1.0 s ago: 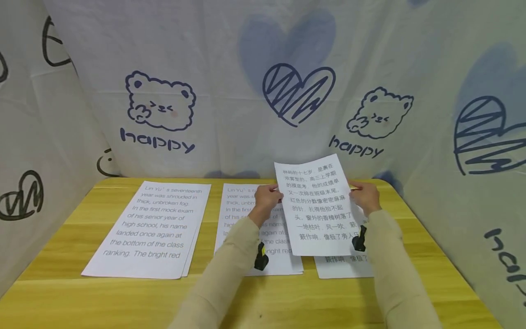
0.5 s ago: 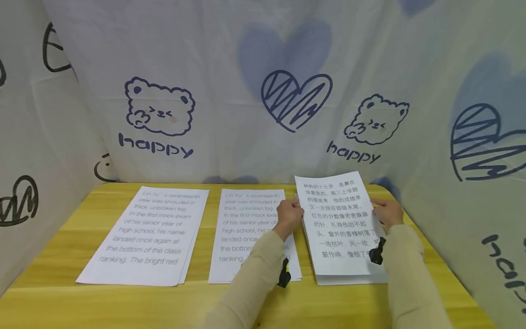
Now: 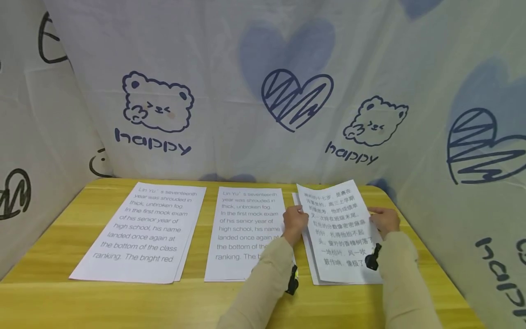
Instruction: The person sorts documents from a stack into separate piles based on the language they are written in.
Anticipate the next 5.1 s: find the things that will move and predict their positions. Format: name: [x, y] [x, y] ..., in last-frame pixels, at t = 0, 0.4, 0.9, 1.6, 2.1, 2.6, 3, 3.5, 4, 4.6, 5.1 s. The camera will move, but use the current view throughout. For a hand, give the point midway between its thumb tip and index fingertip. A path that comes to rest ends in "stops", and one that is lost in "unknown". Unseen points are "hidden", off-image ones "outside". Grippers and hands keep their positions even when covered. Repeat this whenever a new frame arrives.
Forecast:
white sheet with English text: [250, 231] [250, 231] [250, 231] [250, 231] [250, 231] [250, 231] [250, 231] [252, 230] [253, 228] [252, 226] [246, 216]
left hand: [300, 209] [300, 211] [290, 197] [240, 196] [222, 202] [218, 209] [219, 213] [222, 214] [221, 210] [219, 208] [210, 202]

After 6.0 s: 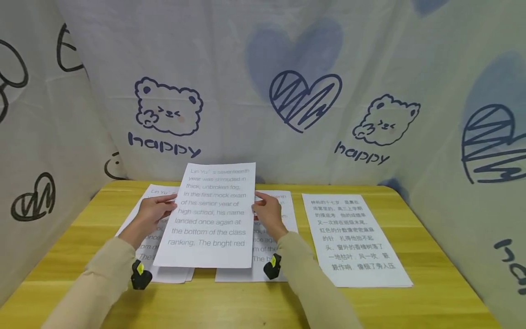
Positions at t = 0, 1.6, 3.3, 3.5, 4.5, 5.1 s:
white sheet with English text: [214, 213] [163, 222] [162, 227] stops
right hand: [253, 197] [210, 209] [245, 196] [270, 198] [297, 221] [288, 221]

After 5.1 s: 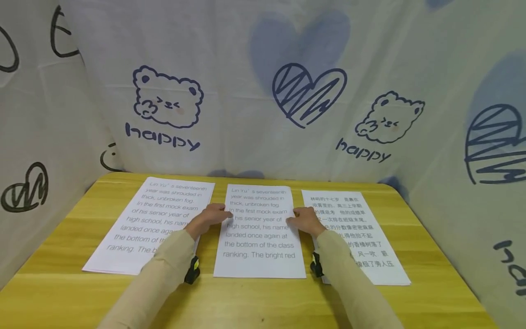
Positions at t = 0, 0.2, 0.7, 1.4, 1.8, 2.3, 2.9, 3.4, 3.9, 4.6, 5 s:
white sheet with English text: [259, 228] [259, 227] [261, 226] [261, 223] [256, 205] [238, 207] [209, 214] [182, 214] [163, 223] [164, 225] [165, 230]
left hand: [230, 210] [231, 212] [230, 203] [229, 199] [222, 185] [205, 186] [176, 191] [149, 194] [130, 203] [133, 203] [134, 211]
right hand: [288, 217] [284, 216] [290, 205] [292, 202] [290, 189] [274, 189] [249, 195] [225, 198] [208, 206] [207, 208] [204, 214]

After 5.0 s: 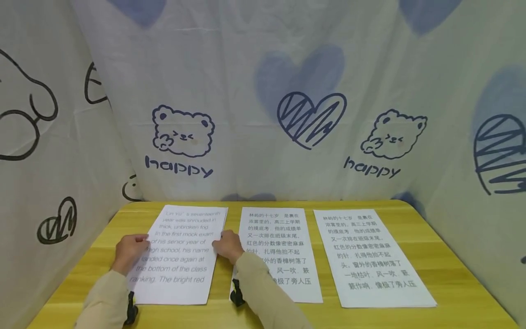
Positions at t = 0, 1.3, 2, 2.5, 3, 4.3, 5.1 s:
white sheet with Chinese text: [275, 251] [275, 251] [275, 251] [275, 251] [274, 249] [270, 241] [273, 223]
left hand: [151, 236] [222, 226] [238, 232] [240, 237] [242, 241] [234, 229] [236, 212]
right hand: [218, 236] [287, 231] [304, 236] [306, 235] [303, 237] [300, 225] [306, 208]

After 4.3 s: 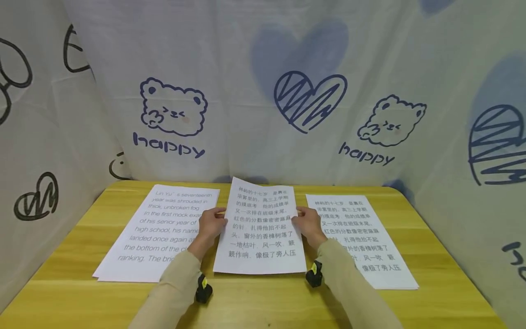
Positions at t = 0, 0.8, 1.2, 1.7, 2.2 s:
white sheet with Chinese text: [261, 226] [266, 208] [283, 204] [318, 210] [349, 225]
left hand: [226, 213] [229, 196] [245, 193] [280, 199] [308, 211]
right hand: [292, 210] [299, 194] [315, 190] [349, 193] [376, 209]

